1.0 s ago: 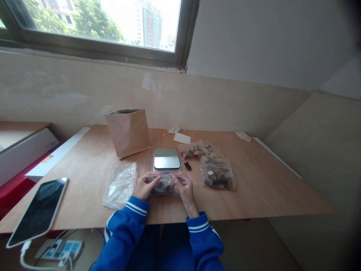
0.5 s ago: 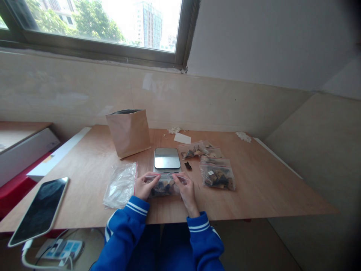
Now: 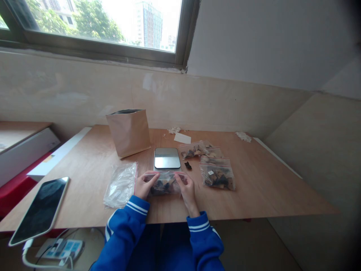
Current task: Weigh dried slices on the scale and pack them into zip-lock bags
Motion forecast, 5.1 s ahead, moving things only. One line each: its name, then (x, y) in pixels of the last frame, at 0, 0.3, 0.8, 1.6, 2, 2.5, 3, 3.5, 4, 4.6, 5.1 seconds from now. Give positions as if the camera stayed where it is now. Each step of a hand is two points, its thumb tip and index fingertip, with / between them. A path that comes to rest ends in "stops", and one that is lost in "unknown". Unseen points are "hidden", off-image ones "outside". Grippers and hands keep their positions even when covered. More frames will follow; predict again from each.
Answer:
clear zip-lock bag of dried slices: (165, 184) (165, 184) (165, 185) (165, 187) (163, 187) (162, 184) (160, 185) (161, 186) (198, 155) (202, 154) (202, 154)
dark dried slice: (188, 166) (188, 166) (188, 166) (188, 166) (188, 166) (188, 166) (188, 166) (188, 166) (188, 166) (187, 164) (178, 155)
left hand: (159, 175)/(158, 174) (159, 175)/(159, 175) (162, 177)/(163, 176) (165, 178)/(164, 178) (163, 178)/(164, 177) (160, 176)/(160, 177) (148, 171)/(155, 175) (146, 169)/(155, 175) (157, 173)/(162, 177) stops
right hand: (175, 175)/(174, 174) (176, 174)/(175, 174) (172, 176)/(172, 177) (171, 177)/(170, 178) (168, 177)/(165, 177) (169, 174)/(165, 178) (173, 173)/(170, 178) (180, 174)/(178, 176) (214, 139)/(211, 147) (190, 164)/(188, 162) (180, 157)/(176, 153)

